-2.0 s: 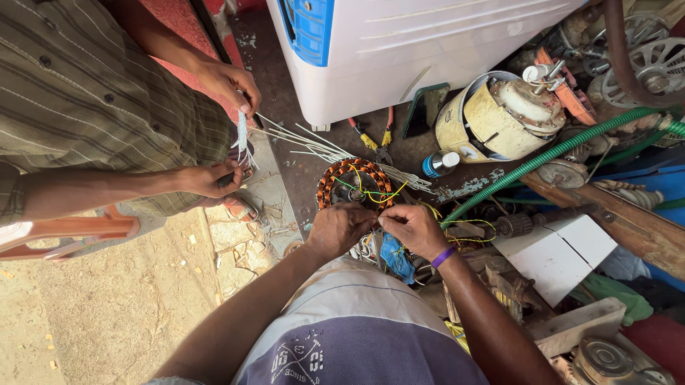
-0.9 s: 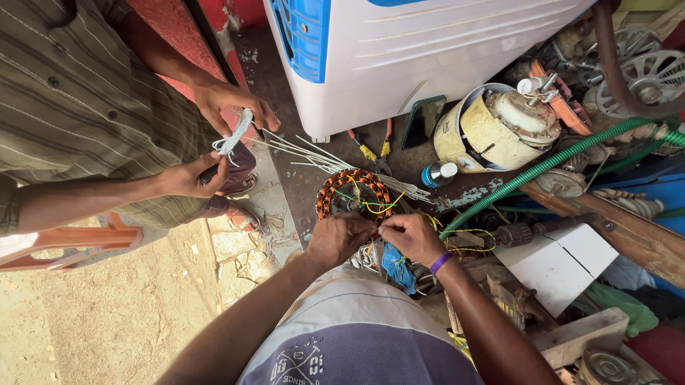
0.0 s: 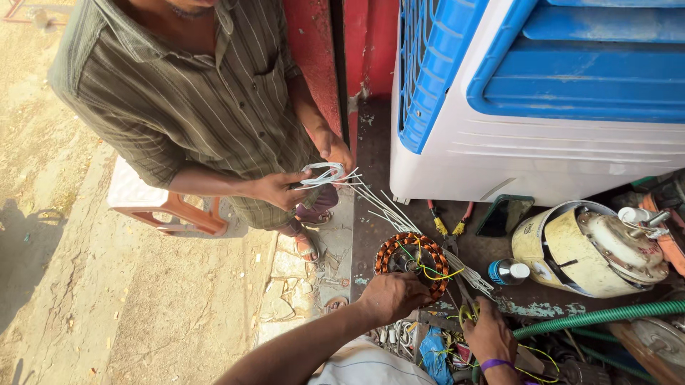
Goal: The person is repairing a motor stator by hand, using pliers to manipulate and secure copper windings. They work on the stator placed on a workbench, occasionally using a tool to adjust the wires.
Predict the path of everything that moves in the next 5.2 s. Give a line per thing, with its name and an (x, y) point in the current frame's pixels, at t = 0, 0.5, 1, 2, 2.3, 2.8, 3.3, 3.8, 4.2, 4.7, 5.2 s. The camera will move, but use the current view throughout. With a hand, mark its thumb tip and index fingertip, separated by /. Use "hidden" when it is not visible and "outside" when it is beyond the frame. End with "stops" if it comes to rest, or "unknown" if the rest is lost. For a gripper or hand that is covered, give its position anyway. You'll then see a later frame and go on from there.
yellow-handled scissors: (466, 302) (453, 343) (441, 361) (428, 334) (437, 339) (468, 305) (462, 298) hidden hidden hidden hidden
copper-wound motor stator: (412, 267) (415, 261) (427, 263) (428, 257) (428, 257) (433, 264) (431, 262) (430, 265) (426, 265) stops
left hand: (426, 301)/(426, 297) (429, 295)/(427, 288) (431, 301)/(435, 292) (434, 297)/(442, 292) (434, 296)/(438, 292) (429, 300)/(433, 292) (430, 297)/(433, 287) (434, 301)/(436, 293) stops
right hand: (467, 321)/(481, 298) (444, 373)/(451, 346) (415, 378)/(428, 366) (410, 341)/(429, 332) (421, 343)/(438, 337) (468, 320)/(474, 308) (457, 306)/(465, 296) (444, 301)/(451, 291) (438, 301)/(446, 297) (432, 303)/(444, 304) (435, 308)/(446, 302)

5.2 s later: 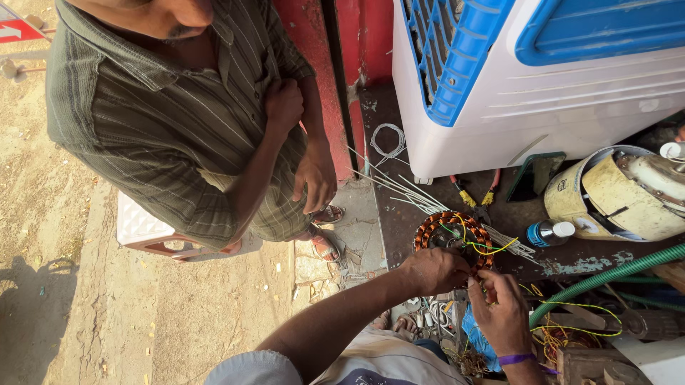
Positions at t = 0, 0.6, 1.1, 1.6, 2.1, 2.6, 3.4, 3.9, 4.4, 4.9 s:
copper-wound motor stator: (453, 246) (454, 245) (453, 244) (451, 242) (446, 236) (443, 236) (431, 226) (438, 227) (454, 234) (461, 234)
left hand: (467, 283)/(468, 272) (466, 280)/(468, 269) (463, 278)/(464, 272) (457, 275)/(460, 269) (462, 271)/(445, 250) (460, 265)/(454, 252) (427, 251)/(430, 251) (449, 254)/(445, 249) (454, 263)/(459, 241) (440, 244)/(450, 220)
right hand: (472, 285)/(481, 277) (471, 281)/(476, 275) (468, 280)/(477, 276) (463, 272)/(474, 278) (581, 293)/(586, 299) unknown

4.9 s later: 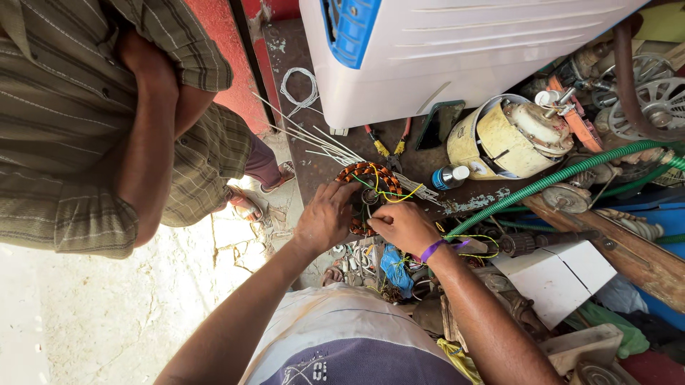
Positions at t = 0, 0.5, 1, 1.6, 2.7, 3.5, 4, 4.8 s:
left hand: (347, 210)/(355, 184) (357, 216)/(361, 186) (359, 218)/(361, 184) (360, 217)/(356, 190) (369, 231)/(370, 224) (362, 224)/(354, 197) (361, 216)/(358, 192) (363, 211)/(358, 190)
right hand: (368, 224)/(374, 222) (369, 220)/(379, 222) (367, 216)/(376, 219) (375, 227)/(381, 226) (384, 217)/(380, 208) (374, 218)/(379, 220) (364, 209)/(375, 212) (373, 208)/(381, 220)

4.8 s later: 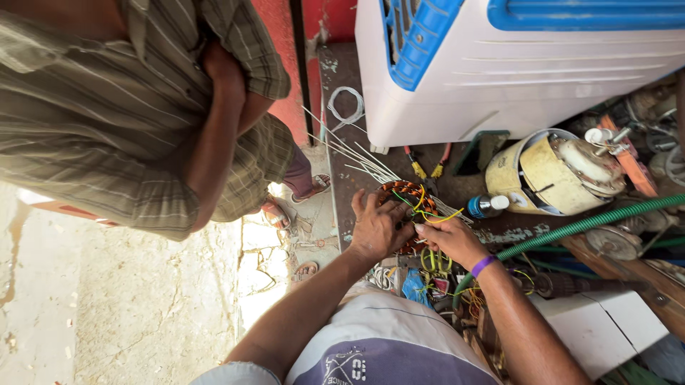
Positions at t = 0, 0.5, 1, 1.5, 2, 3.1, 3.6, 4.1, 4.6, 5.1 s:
short white insulation sleeve: (417, 226) (415, 225) (419, 228) (417, 226) (417, 226) (413, 231) (411, 232) (408, 232) (405, 232) hidden
left hand: (411, 228)/(407, 207) (405, 233)/(408, 204) (422, 215)/(418, 206) (430, 206)/(421, 196) (430, 204)/(427, 192) (428, 203)/(427, 190) (424, 195)/(415, 191) (349, 245)/(348, 235) (376, 248)/(378, 235) (385, 242)/(390, 230)
right hand: (419, 227)/(424, 240) (426, 237)/(426, 232) (426, 238)/(426, 231) (423, 235)/(423, 229) (419, 232)/(424, 231) (416, 239)/(420, 236) (416, 240)/(419, 237) (418, 245)/(412, 231) (408, 240)/(407, 229) (408, 238)/(408, 231)

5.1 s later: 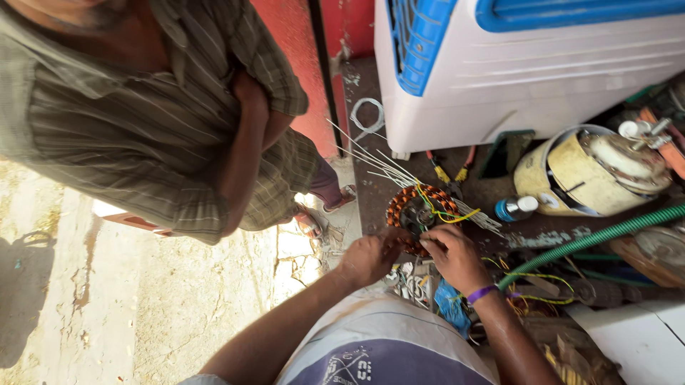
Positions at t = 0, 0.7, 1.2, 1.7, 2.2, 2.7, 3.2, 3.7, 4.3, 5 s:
copper-wound motor stator: (423, 219) (421, 215) (426, 212) (432, 209) (430, 216) (427, 214) (414, 221) (432, 221) stops
left hand: (401, 247)/(406, 235) (425, 237)/(431, 222) (422, 228)/(437, 216) (429, 226)/(444, 212) (428, 240)/(448, 228) (413, 240)/(437, 234) (418, 240)/(439, 232) (439, 250)/(444, 243) (439, 246)/(457, 238) (435, 249)/(458, 240)
right hand: (425, 243)/(425, 237) (427, 239)/(431, 235) (433, 246)/(435, 244) (438, 238)/(445, 237) (454, 240)/(462, 234) (456, 252)/(457, 234) (441, 262)/(450, 250) (461, 258)/(464, 256) (455, 257)/(457, 259) (454, 261)/(451, 263)

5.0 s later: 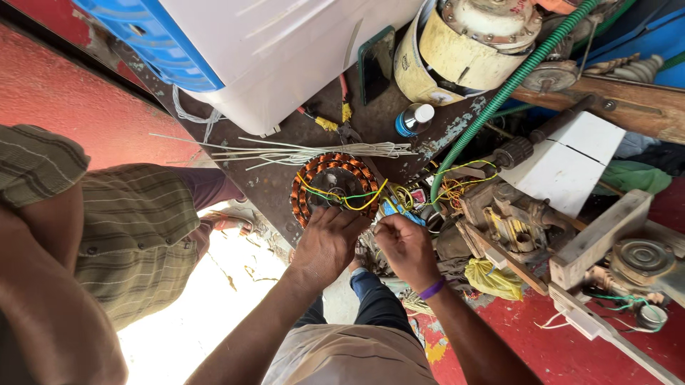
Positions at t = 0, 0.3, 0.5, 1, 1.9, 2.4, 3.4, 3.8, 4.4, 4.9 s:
yellow-handled scissors: (390, 192) (390, 192) (390, 192) (389, 218) (386, 253) (395, 216) (399, 173) stops
copper-wound motor stator: (335, 194) (332, 190) (333, 193) (339, 191) (336, 191) (335, 187) (334, 187) (333, 183) (327, 185) (323, 185)
left hand: (350, 238)/(368, 215) (355, 229)/(362, 217) (355, 228)/(359, 215) (363, 222)/(376, 202) (368, 218)/(381, 199) (358, 218)/(368, 198) (354, 217)/(348, 199) (335, 214)/(340, 194) (343, 210)/(349, 200) (341, 221)/(348, 198)
right hand: (378, 229)/(377, 232) (381, 228)/(378, 233) (395, 214)/(396, 213) (387, 239)/(389, 222) (372, 267)/(376, 254) (385, 238)/(403, 220) (362, 213)/(371, 188) (366, 208)/(384, 181) (407, 238)/(425, 206) (483, 259)/(473, 258)

